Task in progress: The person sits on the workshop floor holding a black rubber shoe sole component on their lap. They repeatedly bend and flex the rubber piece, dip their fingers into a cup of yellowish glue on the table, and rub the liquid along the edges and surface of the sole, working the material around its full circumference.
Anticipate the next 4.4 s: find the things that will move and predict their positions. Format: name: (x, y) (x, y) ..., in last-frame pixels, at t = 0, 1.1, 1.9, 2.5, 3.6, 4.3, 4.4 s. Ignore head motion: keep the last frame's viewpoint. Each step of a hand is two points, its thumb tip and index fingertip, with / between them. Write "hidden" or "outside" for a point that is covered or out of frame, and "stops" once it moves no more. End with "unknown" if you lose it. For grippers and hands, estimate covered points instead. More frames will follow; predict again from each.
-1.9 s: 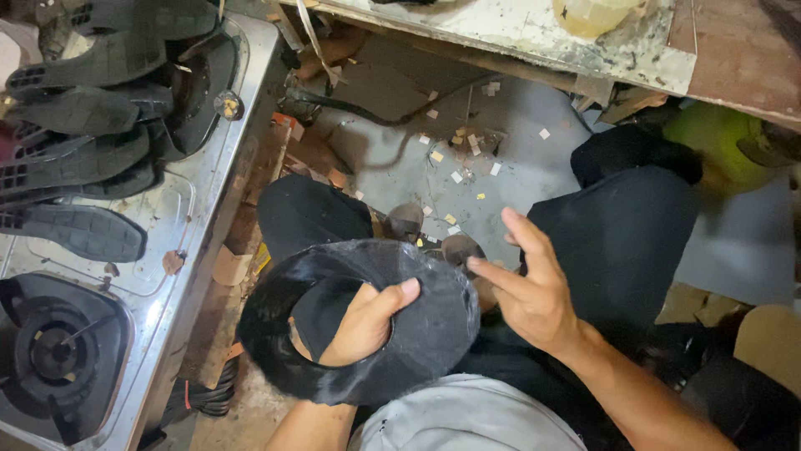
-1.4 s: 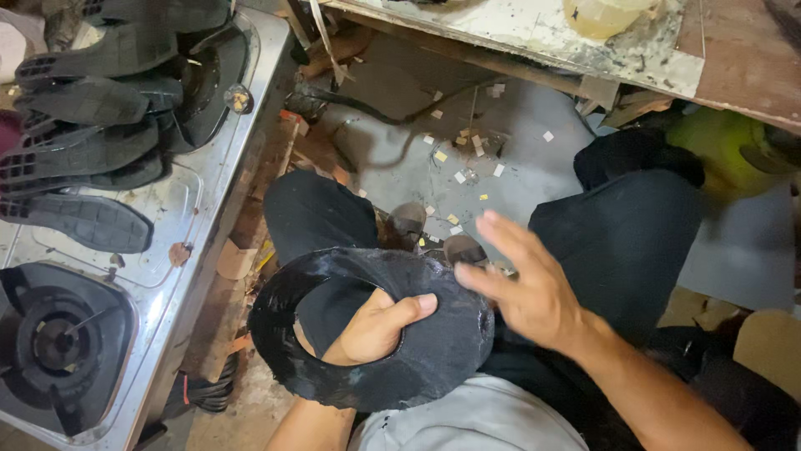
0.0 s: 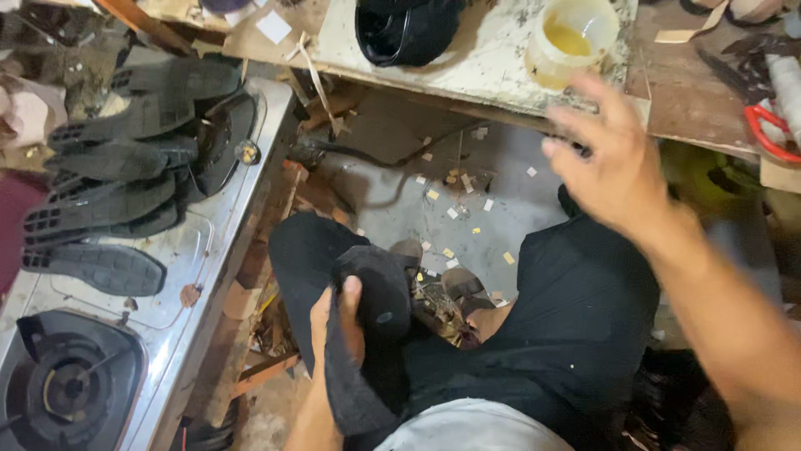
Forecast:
black shoe upper: (372, 332) (418, 320) (423, 336) (422, 314) (416, 306) (411, 336) (411, 333)
left hand: (352, 279)/(366, 267) (421, 276)/(435, 258) (427, 295)/(442, 274) (424, 271)/(434, 256) (413, 271)/(416, 260) (421, 307)/(417, 331) (421, 302)/(417, 324)
right hand: (551, 153)/(557, 121) (471, 294)/(456, 265) (484, 298)/(464, 286) (467, 301)/(466, 261) (476, 299)/(465, 268) (567, 84)/(584, 52) (564, 80)/(586, 52)

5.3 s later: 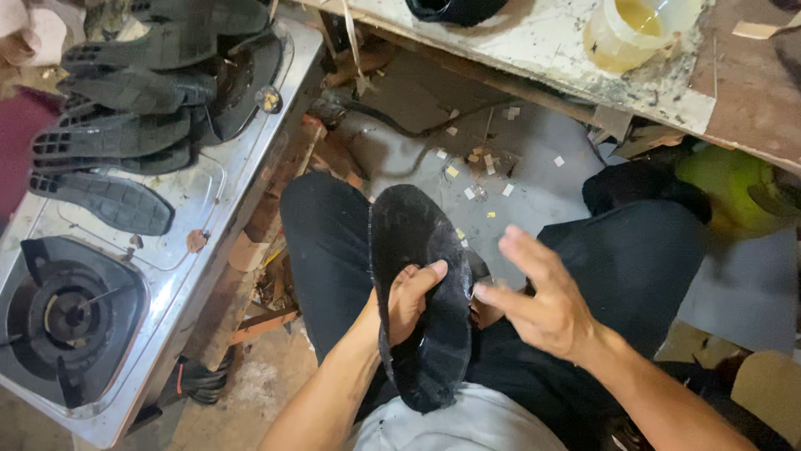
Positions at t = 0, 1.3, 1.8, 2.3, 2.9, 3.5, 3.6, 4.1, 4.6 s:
black shoe upper: (423, 291) (375, 288) (389, 258) (401, 251) (396, 278) (406, 261) stops
left hand: (446, 269)/(434, 297) (397, 289)/(409, 291) (425, 273)/(442, 277) (432, 261)/(449, 258) (418, 281)/(433, 280) (438, 265)/(453, 265) (435, 263)/(452, 258) (422, 251)/(437, 239) (426, 263)/(439, 253)
right hand: (497, 293)/(479, 286) (588, 78)/(617, 26) (513, 266)/(493, 240) (489, 307)/(465, 297) (622, 82)/(650, 32) (502, 267)/(486, 237) (478, 294)/(457, 262) (482, 319)/(463, 315) (475, 345)/(454, 339)

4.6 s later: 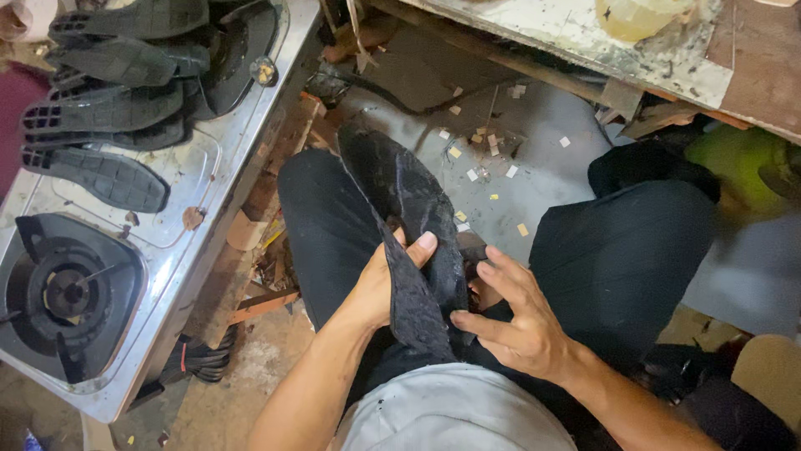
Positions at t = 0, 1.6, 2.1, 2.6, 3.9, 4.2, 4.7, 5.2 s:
black shoe upper: (407, 238) (368, 261) (588, 216) (616, 252) (706, 207) (709, 168) (677, 167) (677, 167)
left hand: (426, 240)/(440, 231) (441, 238)/(451, 230) outside unknown
right hand: (475, 325)/(453, 318) (464, 339)/(531, 263) (624, 283)/(728, 246) (655, 325)/(759, 301) (730, 224)/(785, 279) (695, 146)/(764, 196) (582, 215)/(606, 204) (635, 266)/(646, 265)

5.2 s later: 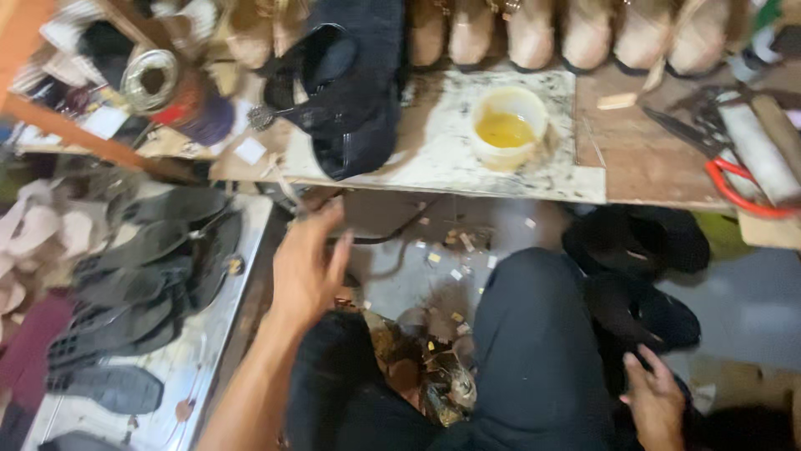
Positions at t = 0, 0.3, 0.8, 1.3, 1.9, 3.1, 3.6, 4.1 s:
black shoe upper: (335, 73) (339, 60) (298, 397) (345, 438) outside outside (331, 447) outside
left hand: (346, 240)/(335, 210) (283, 96)/(278, 98) (342, 326)/(336, 322) (385, 415)/(393, 408) (353, 394)/(371, 376) (362, 407)/(379, 387) (337, 400)/(344, 392) (339, 393)/(351, 382)
right hand: (622, 349)/(638, 341) (636, 357)/(655, 337) (634, 322)/(644, 288) (459, 183)/(476, 132) (447, 377)/(436, 352) (442, 412)/(411, 420) (462, 180)/(478, 132) (468, 211)/(489, 206)

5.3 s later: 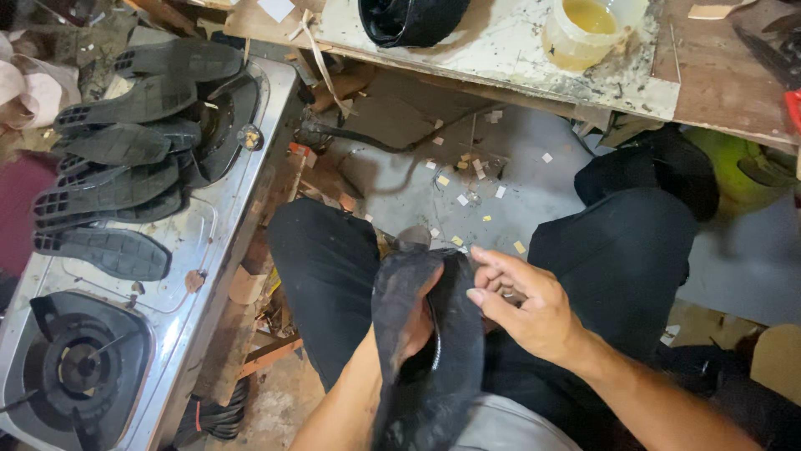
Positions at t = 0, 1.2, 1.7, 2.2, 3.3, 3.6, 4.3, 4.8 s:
black shoe upper: (429, 345) (428, 324) (374, 323) (380, 325) (393, 327) (414, 320) (399, 327) (392, 315)
left hand: (431, 267)/(442, 263) (412, 264)/(429, 267) (394, 276)/(408, 273) (392, 270)/(408, 267) (413, 259)/(432, 247) (430, 280)/(439, 293) (422, 285)/(433, 297) (402, 268)/(406, 289)
right hand: (477, 303)/(475, 254) (464, 307)/(464, 238) (547, 60)/(580, 1) (568, 98)/(594, 105) (488, 323)/(473, 302) (482, 308)/(474, 274) (486, 310)/(469, 299) (482, 317)/(463, 302)

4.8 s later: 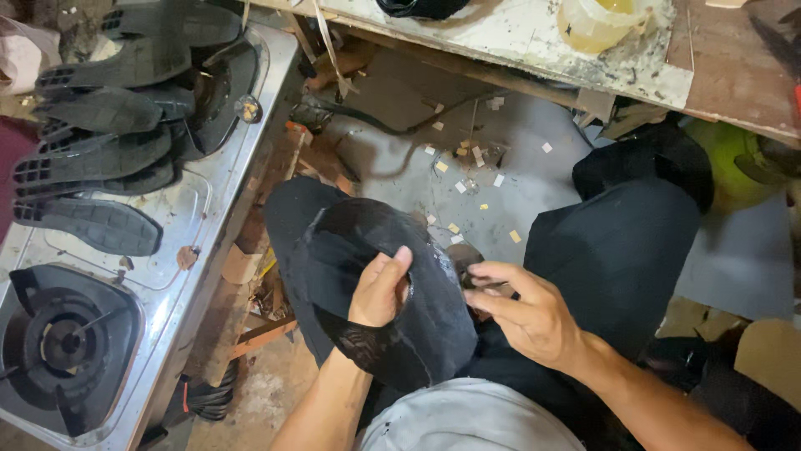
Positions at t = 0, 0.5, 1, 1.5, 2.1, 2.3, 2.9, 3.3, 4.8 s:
black shoe upper: (394, 298) (383, 336) (380, 318) (389, 308) (416, 341) (401, 340) (411, 346) (398, 336) (357, 310)
left hand: (405, 251)/(409, 272) (424, 294)/(430, 317) (416, 294)/(426, 313) (426, 286)/(442, 293) (464, 330)/(479, 322) (449, 326)/(468, 312) (456, 329)/(468, 324) (446, 311)/(454, 315) (400, 271)/(410, 264)
right hand: (490, 302)/(471, 285) (509, 248)/(503, 204) (568, 51)/outside (575, 185)/(564, 175) (492, 307)/(464, 297) (504, 319)/(486, 319) (493, 301)/(472, 293) (495, 302)/(480, 298) (507, 271)/(489, 262)

